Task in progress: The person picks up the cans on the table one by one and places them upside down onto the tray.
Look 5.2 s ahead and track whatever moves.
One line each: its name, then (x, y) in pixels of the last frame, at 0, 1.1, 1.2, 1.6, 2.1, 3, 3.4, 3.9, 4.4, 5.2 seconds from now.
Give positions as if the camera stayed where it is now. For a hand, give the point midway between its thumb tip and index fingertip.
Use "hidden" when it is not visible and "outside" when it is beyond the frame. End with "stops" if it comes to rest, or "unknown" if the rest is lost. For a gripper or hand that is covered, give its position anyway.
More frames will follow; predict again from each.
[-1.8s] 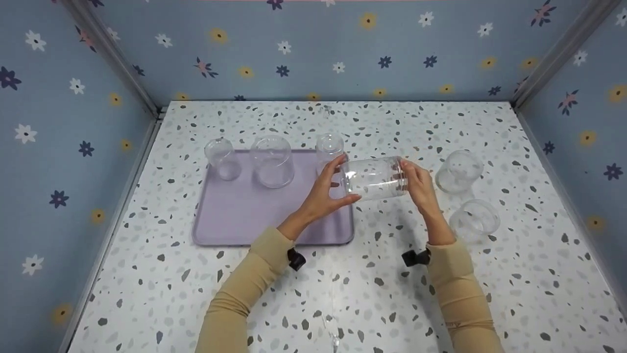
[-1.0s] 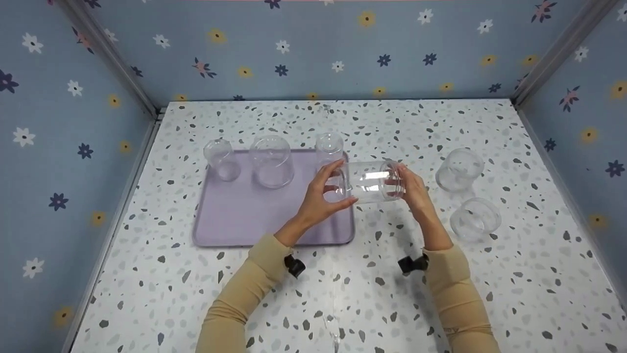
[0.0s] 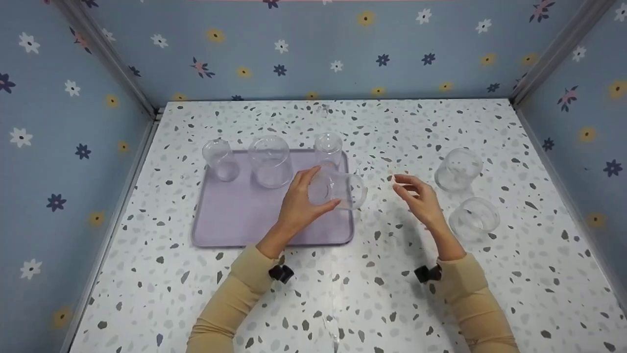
tall clear plastic can: (338, 189) (294, 203) (292, 203) (279, 204) (259, 204) (229, 205) (217, 205) (211, 205) stops
left hand: (323, 178) (285, 186) (282, 187) (271, 187) (252, 187) (223, 186) (214, 185) (208, 183) stops
right hand: (388, 177) (441, 193) (446, 194) (457, 197) (458, 203) stops

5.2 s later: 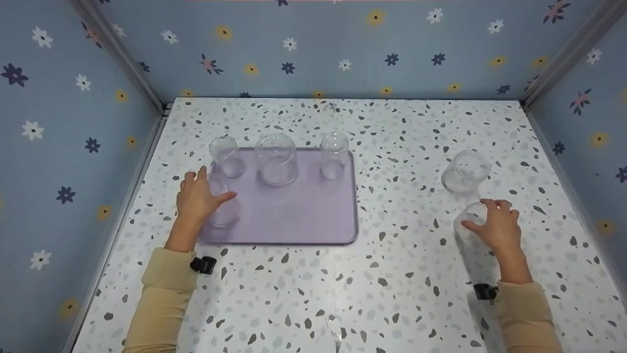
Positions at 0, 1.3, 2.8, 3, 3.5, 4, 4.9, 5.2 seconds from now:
short clear plastic can: (477, 223) (430, 213) (377, 206) (371, 206) (358, 208) (346, 210) (342, 210) (334, 209)
left hand: (211, 176) (252, 170) (303, 185) (310, 188) (323, 193) (331, 196) (334, 197) (328, 198)
right hand: (466, 208) (425, 201) (378, 193) (374, 192) (361, 193) (353, 195) stops

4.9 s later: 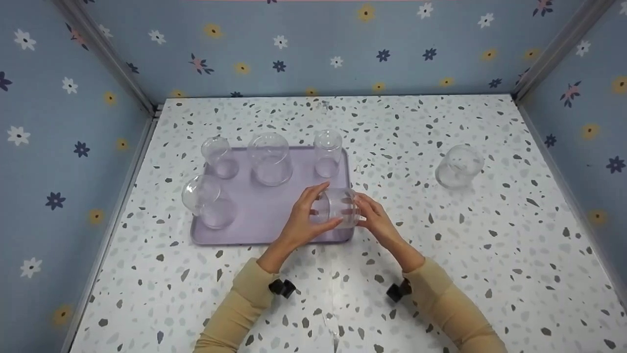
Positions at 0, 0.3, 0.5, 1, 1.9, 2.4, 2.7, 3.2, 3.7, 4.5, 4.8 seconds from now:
short clear plastic can: (336, 208) (328, 207) (319, 207) (304, 210) (280, 211) (273, 211) stops
left hand: (328, 195) (322, 197) (316, 197) (302, 198) (284, 200) (278, 200) stops
right hand: (345, 192) (348, 192) (352, 193) (368, 187) (409, 165) (427, 151) (438, 147) (444, 147) stops

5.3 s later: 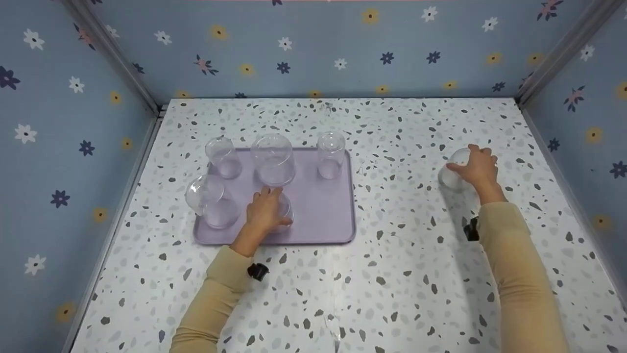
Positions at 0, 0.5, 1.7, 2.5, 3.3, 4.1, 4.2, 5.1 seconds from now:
medium clear plastic can: (461, 170) (458, 170) (421, 172) (388, 186) (363, 199) (352, 205) (351, 205) (342, 208)
left hand: (280, 201) (282, 198) (293, 187) (309, 184) (327, 190) (331, 195) stops
right hand: (451, 150) (449, 152) (418, 161) (390, 173) (370, 183) (361, 186) (362, 186) (360, 191)

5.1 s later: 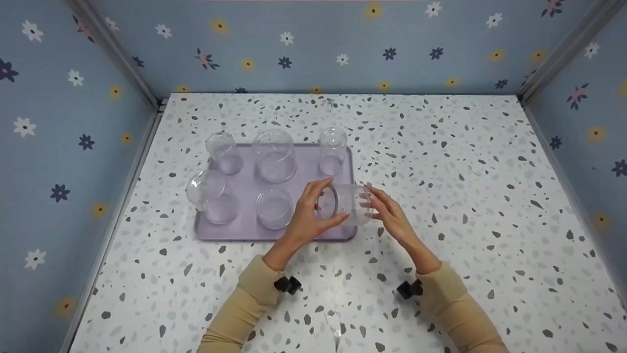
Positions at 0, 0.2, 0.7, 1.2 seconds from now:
medium clear plastic can: (344, 204) (340, 204) (332, 204) (328, 205)
right hand: (361, 188) (361, 193) (368, 197) (380, 194)

